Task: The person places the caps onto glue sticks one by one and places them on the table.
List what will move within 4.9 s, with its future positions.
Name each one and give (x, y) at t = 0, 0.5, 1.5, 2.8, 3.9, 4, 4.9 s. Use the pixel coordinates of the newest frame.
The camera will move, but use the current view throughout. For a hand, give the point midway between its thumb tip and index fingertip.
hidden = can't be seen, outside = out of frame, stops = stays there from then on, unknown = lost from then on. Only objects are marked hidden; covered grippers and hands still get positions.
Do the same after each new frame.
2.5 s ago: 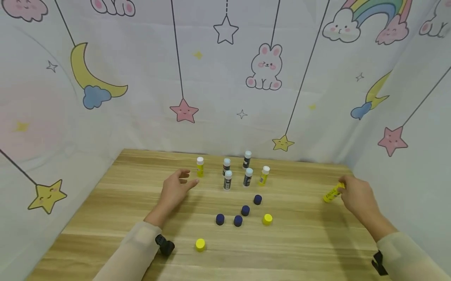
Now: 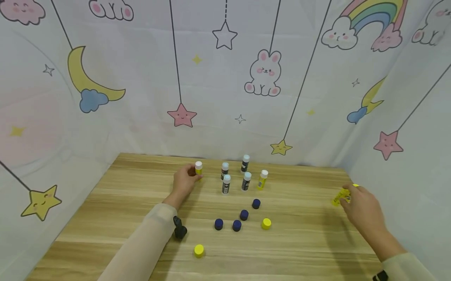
yellow glue stick: (199, 170) (198, 171) (195, 178) (202, 190) (210, 192) (210, 192) (212, 196)
left hand: (197, 171) (197, 171) (193, 179) (202, 188) (210, 191) (210, 191) (212, 195)
right hand: (335, 194) (332, 195) (306, 197) (270, 204) (256, 218) stops

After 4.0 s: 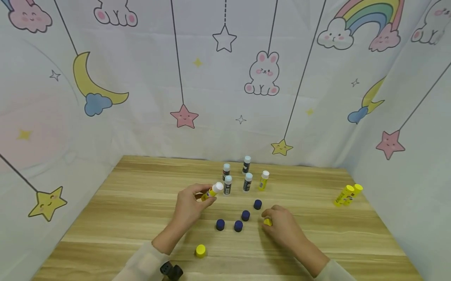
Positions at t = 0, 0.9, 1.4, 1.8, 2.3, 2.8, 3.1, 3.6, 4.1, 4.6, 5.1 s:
yellow glue stick: (211, 192) (213, 196) (214, 198) (215, 201) (216, 202) (218, 203) (219, 203) (221, 202) (223, 202) stops
yellow glue stick cap: (268, 222) (265, 220) (257, 215) (254, 213) (251, 210) (247, 206) (246, 204) (246, 202) stops
left hand: (211, 192) (214, 195) (215, 198) (216, 200) (217, 201) (218, 202) (219, 202) (219, 200) stops
right hand: (257, 220) (257, 219) (250, 215) (247, 212) (246, 207) (243, 204) (242, 203) (242, 200) (241, 199) stops

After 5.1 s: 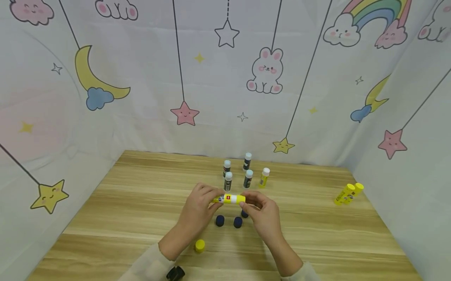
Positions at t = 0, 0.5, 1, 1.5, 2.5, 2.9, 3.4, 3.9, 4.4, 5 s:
yellow glue stick: (224, 199) (226, 200) (227, 198) (228, 200) (229, 203) (231, 204) (238, 203) (253, 202) (276, 200) (303, 197)
yellow glue stick cap: (241, 199) (241, 200) (240, 198) (240, 200) (241, 204) (244, 204) (251, 203) (266, 202) (289, 200) (313, 193)
right hand: (237, 197) (236, 198) (236, 197) (236, 199) (236, 203) (238, 203) (245, 201) (260, 200) (282, 198) (305, 191)

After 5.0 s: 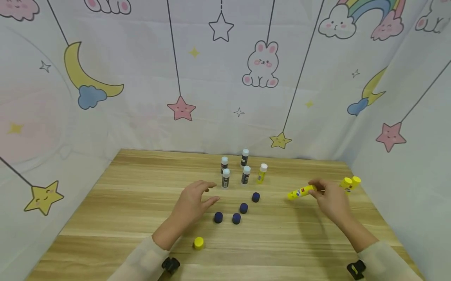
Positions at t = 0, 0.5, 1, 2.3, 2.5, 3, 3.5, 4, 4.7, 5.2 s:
yellow glue stick: (301, 192) (323, 188) (331, 190) (335, 189) stops
yellow glue stick cap: (311, 188) (330, 182) (334, 183) hidden hidden (340, 183) stops
left hand: (214, 191) (218, 191) (221, 193) (225, 196) (220, 199) (217, 206) (214, 215) (211, 228) (207, 235) (204, 239)
right hand: (303, 186) (320, 180) (326, 180) (320, 176) (309, 175) (279, 174) (264, 174) (258, 173) stops

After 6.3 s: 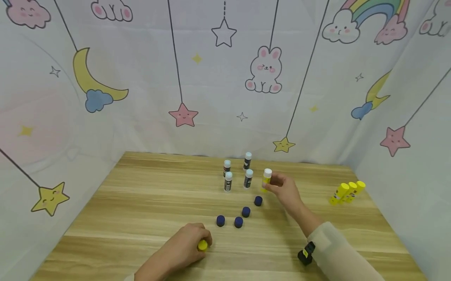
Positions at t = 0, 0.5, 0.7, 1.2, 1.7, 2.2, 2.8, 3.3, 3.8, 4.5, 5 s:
yellow glue stick: (266, 180) (262, 186) (262, 187) (258, 193) (257, 196) (256, 197) (256, 194) (252, 195) (245, 193) stops
yellow glue stick cap: (202, 245) (204, 243) (204, 241) (209, 227) (211, 210) (215, 202) (217, 193) (221, 190) (227, 190) (231, 190) (232, 192)
left hand: (205, 249) (206, 245) (207, 243) (210, 227) (210, 209) (214, 203) (215, 193) (218, 189) (223, 190) (227, 190) (229, 192)
right hand: (259, 179) (255, 184) (255, 185) (251, 190) (251, 194) (249, 195) (249, 193) (246, 193) (241, 192) stops

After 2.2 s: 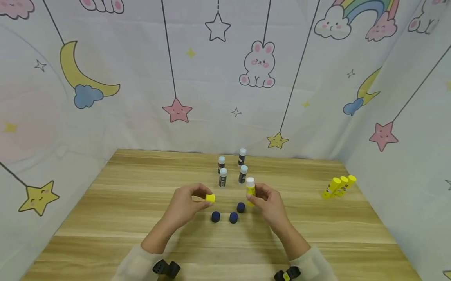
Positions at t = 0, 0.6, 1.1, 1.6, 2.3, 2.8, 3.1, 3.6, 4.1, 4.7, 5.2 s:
yellow glue stick: (251, 192) (251, 190) (247, 190) (240, 189) (240, 188) (240, 190) (239, 190) (238, 190) (238, 190) (238, 190) (235, 195)
yellow glue stick cap: (210, 198) (212, 189) (216, 186) (221, 186) (226, 186) (227, 188) stops
left hand: (209, 199) (210, 189) (213, 185) (218, 186) (222, 186) (224, 188) (224, 188) (224, 188) stops
right hand: (244, 190) (244, 188) (241, 189) (236, 188) (235, 187) (235, 189) (234, 189) (234, 189) (234, 189) (233, 189) (226, 191)

